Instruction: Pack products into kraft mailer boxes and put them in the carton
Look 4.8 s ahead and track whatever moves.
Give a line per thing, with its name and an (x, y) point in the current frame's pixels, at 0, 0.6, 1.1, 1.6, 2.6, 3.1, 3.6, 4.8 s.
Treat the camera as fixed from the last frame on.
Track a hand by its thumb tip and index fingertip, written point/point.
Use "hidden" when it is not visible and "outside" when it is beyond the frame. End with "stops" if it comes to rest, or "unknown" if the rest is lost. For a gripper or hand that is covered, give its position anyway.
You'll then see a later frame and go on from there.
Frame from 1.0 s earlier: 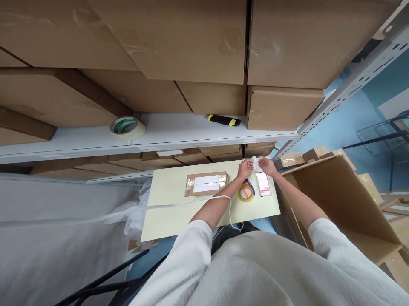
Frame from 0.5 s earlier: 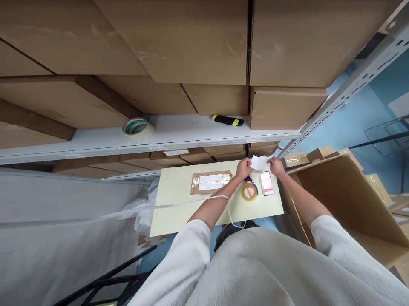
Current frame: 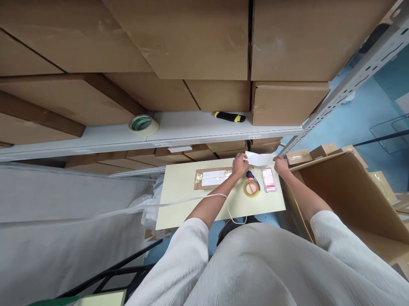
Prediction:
white shipping label: (252, 158) (245, 156) (248, 162) (224, 168) (213, 176) stops
left hand: (244, 163)/(247, 159) (241, 161)/(244, 158) (240, 163)/(242, 159) (213, 171)/(214, 165) (203, 179)/(202, 173) (204, 180)/(203, 175) unknown
right hand: (278, 164)/(273, 160) (276, 167)/(273, 163) (256, 169)/(256, 164) (236, 170)/(236, 169) (221, 179)/(223, 171) (225, 178)/(228, 169) (227, 180)/(228, 170) (212, 191)/(218, 176)

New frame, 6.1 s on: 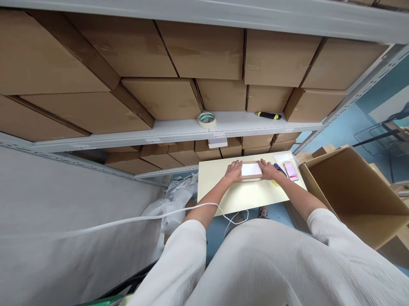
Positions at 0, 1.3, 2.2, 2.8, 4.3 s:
white shipping label: (251, 169) (255, 171) (337, 173) (346, 174) (305, 177)
taped kraft mailer box: (251, 170) (255, 173) (341, 173) (349, 173) (305, 177)
left hand: (241, 180)/(243, 161) (241, 179)/(248, 161) (319, 173)/(332, 159) (329, 174)/(336, 167) (304, 179)/(305, 181)
right hand: (260, 180)/(256, 162) (265, 184)/(262, 165) (342, 189)/(348, 174) (347, 186)/(352, 180) (301, 181)/(307, 181)

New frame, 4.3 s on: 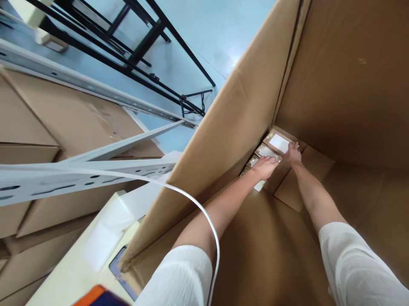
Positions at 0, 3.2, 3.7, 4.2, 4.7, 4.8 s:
left hand: (270, 169)/(276, 166) (263, 170)/(267, 168) (269, 164)/(275, 153) (282, 180)/(292, 165) (296, 301)/(314, 247) outside
right hand: (277, 155)/(287, 145) (267, 152)/(268, 148) (279, 155)/(284, 148) (302, 173)/(305, 162) (359, 281)/(343, 228) outside/(352, 267)

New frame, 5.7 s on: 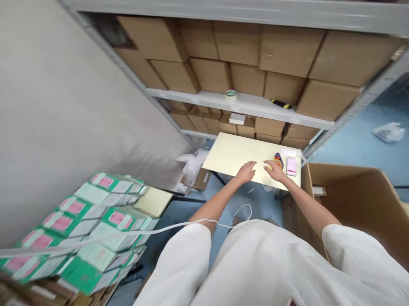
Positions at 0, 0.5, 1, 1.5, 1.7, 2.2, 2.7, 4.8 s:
green and pink product box: (121, 220) (121, 220) (121, 220) (121, 220) (122, 220) (126, 217) (126, 216) (233, 157)
left hand: (253, 170)/(257, 163) (197, 177)/(198, 168) (150, 202)/(144, 194) (116, 235)/(110, 225) (114, 240)/(109, 228) (116, 240)/(110, 228) (116, 243)/(110, 232) (231, 159)/(230, 153)
right hand: (264, 166)/(262, 162) (210, 167)/(208, 165) (157, 183)/(153, 184) (126, 215)/(122, 215) (122, 224)/(117, 224) (122, 236)/(123, 225) (123, 234)/(123, 224) (232, 165)/(234, 160)

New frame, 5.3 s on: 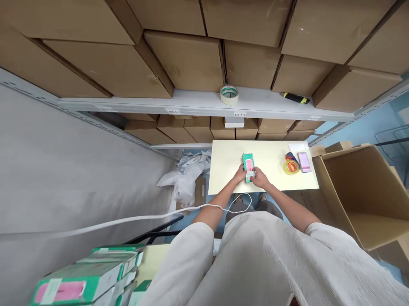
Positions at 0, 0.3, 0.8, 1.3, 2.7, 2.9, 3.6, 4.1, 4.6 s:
green and pink product box: (249, 167) (250, 164) (250, 166) (250, 155) (249, 161) (248, 161) (244, 163) (242, 164) (240, 163)
left hand: (249, 171)/(247, 164) (249, 170)/(247, 163) (247, 165)/(244, 157) (248, 158)/(242, 147) (247, 167)/(248, 154) (247, 168)/(248, 155) (244, 169)/(244, 154) (243, 169)/(242, 151) (243, 169)/(240, 148)
right hand: (252, 177)/(252, 171) (252, 174)/(253, 168) (253, 166)/(252, 158) (253, 157)/(255, 147) (253, 166)/(253, 153) (252, 167)/(251, 153) (248, 167)/(247, 155) (247, 164)/(244, 158) (244, 166)/(244, 159)

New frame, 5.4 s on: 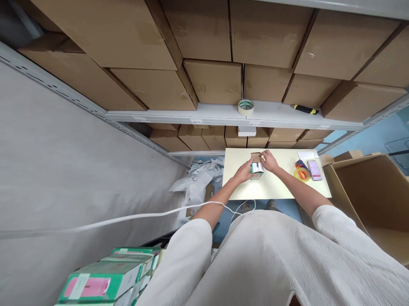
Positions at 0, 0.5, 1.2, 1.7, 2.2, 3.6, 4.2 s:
left hand: (255, 175)/(255, 158) (254, 174)/(260, 165) (254, 175)/(252, 169) (256, 175)/(253, 170) (253, 173)/(253, 166) (262, 158)/(257, 151) (266, 157)/(262, 154)
right hand: (261, 157)/(259, 156) (263, 164)/(257, 158) (259, 166)/(258, 165) (256, 170)/(256, 164) (256, 168)/(256, 160) (264, 137)/(270, 131) (263, 144)/(269, 132)

